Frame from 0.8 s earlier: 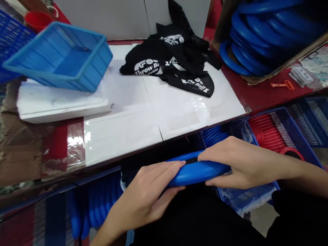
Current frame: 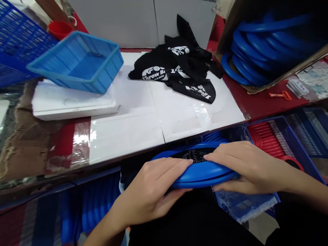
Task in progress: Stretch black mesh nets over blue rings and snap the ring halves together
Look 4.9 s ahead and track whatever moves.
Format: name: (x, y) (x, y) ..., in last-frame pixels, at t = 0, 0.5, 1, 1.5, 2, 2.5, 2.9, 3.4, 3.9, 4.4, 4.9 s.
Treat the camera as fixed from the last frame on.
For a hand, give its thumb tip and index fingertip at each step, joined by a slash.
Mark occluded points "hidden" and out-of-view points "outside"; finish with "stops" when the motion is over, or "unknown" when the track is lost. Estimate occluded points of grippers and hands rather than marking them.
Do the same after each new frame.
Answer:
blue ring disc with black mesh: (195, 164) (188, 169) (201, 164) (195, 164) (190, 164) (189, 163) (188, 163) (187, 160) (190, 161) (187, 160) (186, 161)
left hand: (189, 184)/(196, 163) (148, 185)/(163, 168) (200, 184)/(201, 159) (187, 177)/(190, 160) (163, 183)/(166, 159) (172, 181)/(176, 162) (179, 179)/(181, 161) (166, 182)/(171, 156) (191, 176)/(194, 158) (182, 177)/(184, 155) (174, 175)/(178, 158)
right hand: (213, 182)/(204, 163) (223, 168)/(212, 153) (212, 175)/(205, 158) (210, 174)/(205, 157) (217, 165)/(207, 153) (212, 177)/(203, 153) (204, 177)/(197, 159) (209, 164)/(203, 152) (199, 178)/(193, 158) (205, 169)/(195, 153) (211, 167)/(201, 150)

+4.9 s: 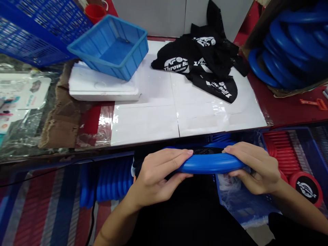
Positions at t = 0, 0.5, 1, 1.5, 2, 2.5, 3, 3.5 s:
blue ring disc with black mesh: (204, 159) (200, 161) (198, 159) (202, 158) (207, 157) (198, 155) (196, 158) (206, 159)
left hand: (190, 172)/(197, 156) (199, 174)/(205, 161) (196, 167)/(202, 158) (180, 169)/(183, 150) (197, 167)/(201, 153) (166, 164)/(170, 146) (174, 171)/(179, 153) (195, 170)/(200, 153)
right hand: (229, 171)/(222, 151) (210, 179)/(205, 160) (202, 169)/(200, 157) (227, 161)/(219, 150) (218, 169)/(215, 153) (230, 159)/(225, 143) (225, 162)/(219, 147) (228, 162)/(222, 151)

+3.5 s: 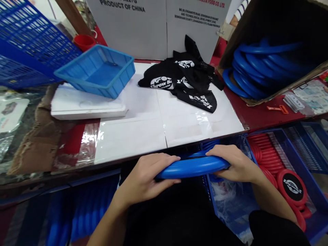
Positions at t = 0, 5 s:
blue ring disc with black mesh: (191, 165) outside
left hand: (181, 177)/(184, 161) (165, 130)/(165, 132)

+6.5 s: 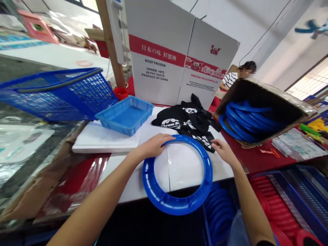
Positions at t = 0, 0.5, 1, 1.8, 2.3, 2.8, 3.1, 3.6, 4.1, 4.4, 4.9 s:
black Throw Ball mesh net: (204, 141) (228, 122) (196, 137) (180, 161) (182, 167) (177, 169) (176, 166) (176, 167) stops
left hand: (164, 145)/(176, 139) (167, 141)/(167, 137) (169, 143)/(171, 134) (177, 154)/(176, 145) (180, 161)/(183, 143) (174, 150)/(178, 145) (172, 147)/(176, 143) (170, 149)/(176, 143) (168, 150)/(172, 144) (173, 147)/(175, 144) (179, 140)/(180, 143)
right hand: (211, 144)/(209, 145) (233, 120)/(229, 120) (202, 127)/(203, 127) (192, 155)/(183, 158) (194, 160)/(184, 149) (191, 157)/(184, 154) (189, 152)/(181, 144) (189, 151)/(182, 144) (190, 154)/(182, 151) (187, 149)/(180, 149) (190, 148)/(183, 149)

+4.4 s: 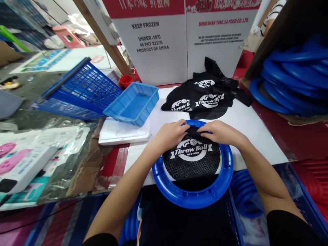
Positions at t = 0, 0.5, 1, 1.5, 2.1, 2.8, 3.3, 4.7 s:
flat white foam box: (125, 132) (125, 132) (125, 132) (125, 132) (125, 132) (122, 125) (119, 117) (122, 124)
light blue plastic tray: (132, 103) (132, 103) (132, 103) (132, 103) (132, 103) (132, 103) (126, 96) (138, 98)
left hand: (185, 132)/(188, 128) (192, 124)/(194, 126) (191, 123)/(194, 125) (190, 124)/(195, 126) (155, 141)/(157, 134) (135, 125)/(137, 116) (124, 117)/(112, 100) (125, 134)/(120, 121)
right hand: (202, 134)/(195, 133) (205, 132)/(198, 133) (204, 132)/(196, 130) (205, 130)/(194, 129) (202, 127)/(197, 126) (148, 157)/(145, 154) unknown

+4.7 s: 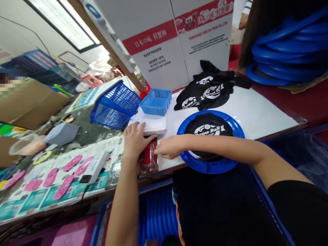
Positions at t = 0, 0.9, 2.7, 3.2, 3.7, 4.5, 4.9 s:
blue plastic ring half: (211, 141) (210, 143) (200, 137) (207, 134) (210, 132) (213, 133) (212, 134)
left hand: (151, 132)/(146, 123) (156, 138)/(155, 131) unknown
right hand: (162, 154)/(160, 155) (229, 120)/(222, 118) (202, 114)/(203, 114) (204, 113)/(205, 114) stops

